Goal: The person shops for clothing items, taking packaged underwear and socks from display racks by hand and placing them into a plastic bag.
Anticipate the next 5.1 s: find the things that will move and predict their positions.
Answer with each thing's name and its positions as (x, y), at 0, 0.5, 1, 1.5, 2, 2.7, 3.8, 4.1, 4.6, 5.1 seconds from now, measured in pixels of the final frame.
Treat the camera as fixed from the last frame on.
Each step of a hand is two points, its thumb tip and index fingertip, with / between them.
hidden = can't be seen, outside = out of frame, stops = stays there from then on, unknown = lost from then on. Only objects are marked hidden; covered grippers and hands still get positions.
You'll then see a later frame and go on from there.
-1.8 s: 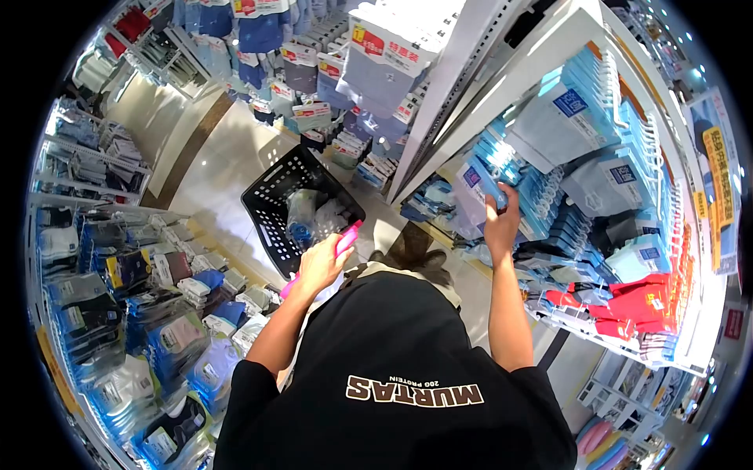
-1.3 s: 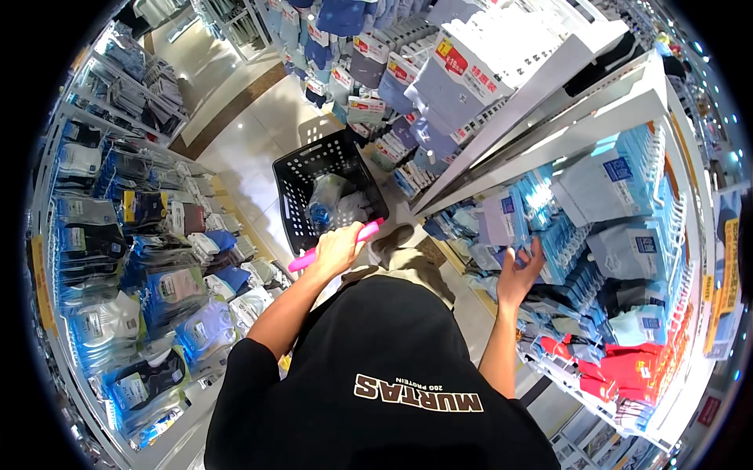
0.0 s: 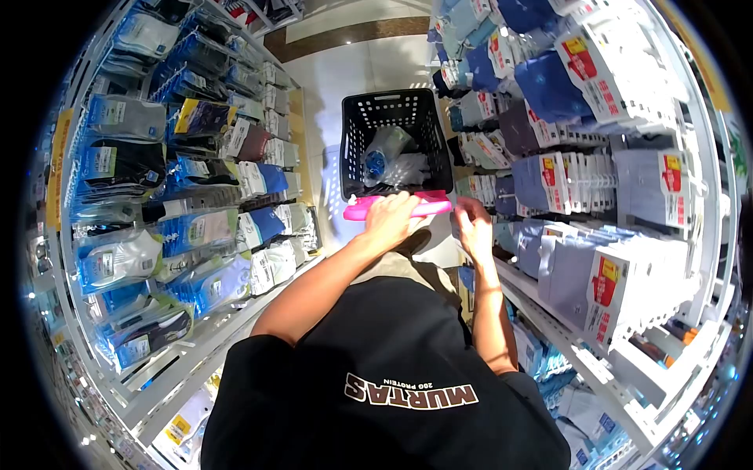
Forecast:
black shopping basket with pink handle: (394, 149) (382, 126) (381, 114) (380, 110) (362, 120) (352, 76) (372, 55) stops
white translucent plastic bag: (407, 170) (407, 170) (407, 170) (410, 176) (396, 127) (464, 114) (420, 230) (424, 238) (426, 205) (426, 201)
left hand: (419, 218)/(416, 205) (381, 207)/(379, 197) (370, 210)/(386, 198) (374, 204)/(382, 189) (377, 193)/(380, 180) (370, 108)/(370, 102) (436, 124)/(437, 127) (467, 137)/(461, 142) (482, 149)/(479, 148) (450, 176)/(459, 169)
right hand: (456, 208)/(460, 199) (416, 137)/(420, 136) (408, 165)/(416, 162) (400, 147)/(403, 149) (381, 78)/(390, 81) outside (452, 175)/(459, 175) (451, 235)/(459, 235) (453, 243)/(459, 242) (455, 288)/(461, 292)

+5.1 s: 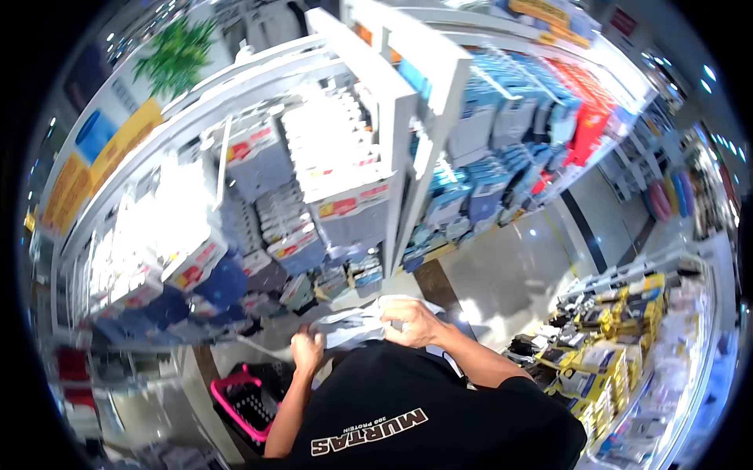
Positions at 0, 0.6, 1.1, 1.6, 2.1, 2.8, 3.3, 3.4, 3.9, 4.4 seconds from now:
white translucent plastic bag: (355, 325) (366, 318) (365, 332) (365, 323) (302, 349) (292, 344) (283, 352) (280, 356) (280, 351) (288, 353)
left hand: (317, 333)/(310, 326) (331, 278)/(337, 281) (341, 305)/(346, 315) (327, 332)/(332, 342) (306, 348)/(312, 349) (262, 337)/(267, 342) (259, 353)/(263, 360) (258, 357)/(262, 366) (266, 350)/(277, 355) (261, 346)/(272, 354)
right hand: (389, 327)/(390, 322) (406, 338)/(408, 331) (389, 329)/(381, 318) (342, 339)/(342, 334) (310, 355)/(311, 353) (306, 340)/(309, 336) (310, 351)/(309, 345) (308, 359)/(306, 352) (284, 355)/(286, 351) (292, 343)/(293, 336)

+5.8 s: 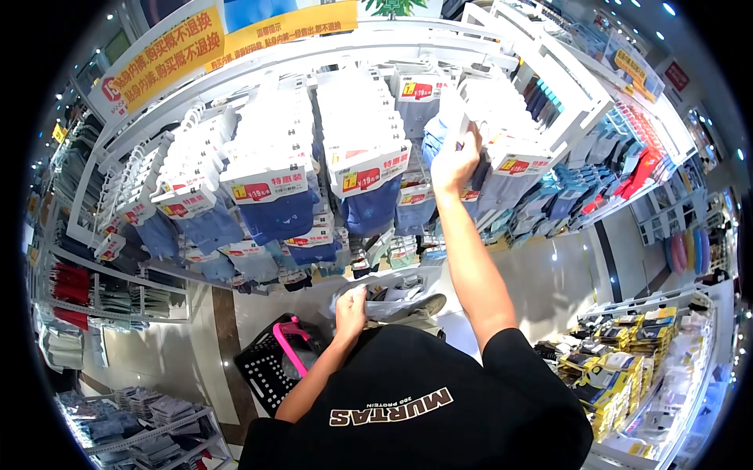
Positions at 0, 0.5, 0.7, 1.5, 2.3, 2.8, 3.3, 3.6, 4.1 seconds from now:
white translucent plastic bag: (386, 300) (385, 302) (389, 302) (393, 298) (406, 302) (416, 309) (409, 300) stops
blue underwear pack with white header card: (442, 135) (431, 114) (428, 112) (425, 106) stops
left hand: (362, 288)/(367, 303) (363, 291)/(371, 301) (365, 290)/(370, 305) (386, 283)/(387, 295) (417, 303)/(411, 309) (412, 302)/(408, 308) (413, 302)/(407, 309) (408, 300)/(403, 307) (407, 297)/(404, 303)
right hand: (453, 129)/(461, 118) (428, 120)/(438, 90) (410, 119)/(436, 88) (414, 284)/(406, 286) (402, 310)/(398, 310) (400, 314)/(397, 313) (394, 316)/(390, 316) (396, 319)/(391, 315) (404, 315)/(399, 311)

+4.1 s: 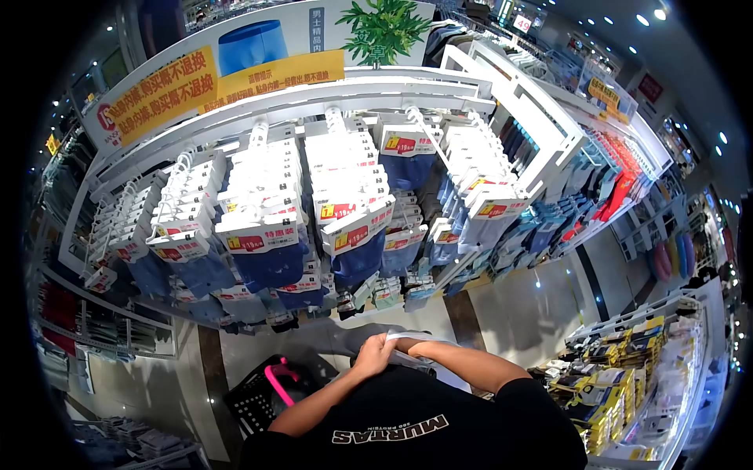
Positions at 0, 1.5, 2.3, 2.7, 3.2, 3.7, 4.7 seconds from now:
dark gray underwear pack with white header card: hidden hidden hidden (394, 333) (430, 293) (430, 228) (441, 165)
left hand: (395, 339)/(392, 345) (399, 336)/(394, 343) (399, 338)/(393, 345) (383, 328)/(379, 338) (368, 322)/(367, 324) (365, 326)/(363, 340) (366, 331)/(362, 348)
right hand: (392, 354)/(387, 351) (395, 356)/(392, 349) (390, 357)/(389, 350) (402, 341)/(395, 334) (444, 288)/(445, 274) (439, 236)/(445, 223) (428, 169)/(439, 149)

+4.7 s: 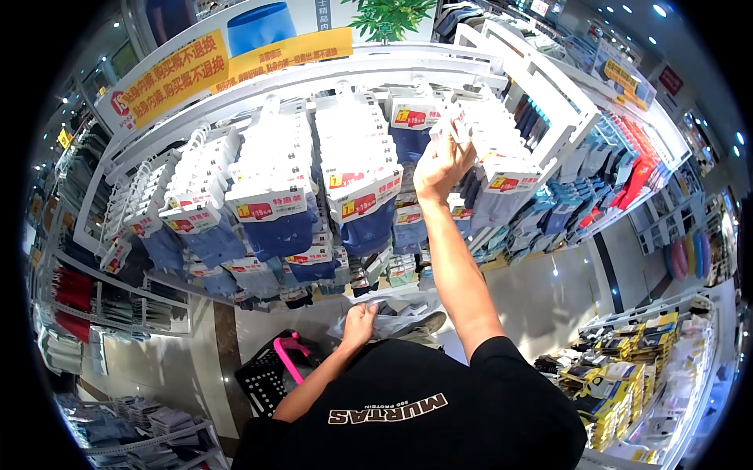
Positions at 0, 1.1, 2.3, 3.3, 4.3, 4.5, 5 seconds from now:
dark gray underwear pack with white header card: (452, 139) (421, 129) (415, 137) (415, 137) (415, 137) (415, 137) hidden
light gray underwear pack with white header card: hidden hidden hidden (436, 261) (446, 148) (451, 145) (431, 141)
left hand: (374, 304)/(370, 322) (378, 306)/(373, 322) (404, 315)/(401, 323) (377, 301)/(377, 311) (377, 305)/(372, 321) stops
right hand: (437, 140)/(447, 120) (406, 152)/(435, 125) (393, 330)/(386, 324) (448, 258)/(446, 249) (430, 156)/(451, 138) (431, 157)/(451, 137) (409, 152)/(426, 126)

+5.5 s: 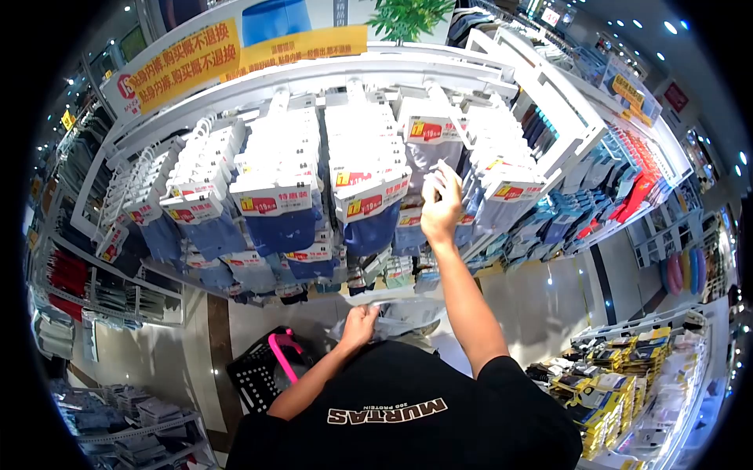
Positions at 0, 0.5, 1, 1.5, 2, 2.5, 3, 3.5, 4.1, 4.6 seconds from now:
white translucent plastic bag: (398, 316) (395, 311) (404, 322) (401, 320) (390, 310) (394, 316) (395, 319) (416, 317) (395, 317) (394, 313)
left hand: (378, 306)/(370, 323) (377, 304)/(377, 317) (390, 317)/(393, 327) (369, 315)/(360, 329) (370, 311)/(359, 326) (402, 317)/(398, 325) (422, 322)/(415, 330) (390, 300)/(387, 312) (390, 311)/(391, 324) (387, 310)/(387, 324)
right hand: (428, 182)/(439, 167) (407, 313)/(397, 307) (372, 334)/(363, 329) (380, 314)/(374, 311) (399, 311)/(384, 303) (381, 327)/(380, 324) (391, 320)/(387, 318) (416, 322)/(412, 307) (391, 331)/(395, 328) (389, 322)/(391, 321)

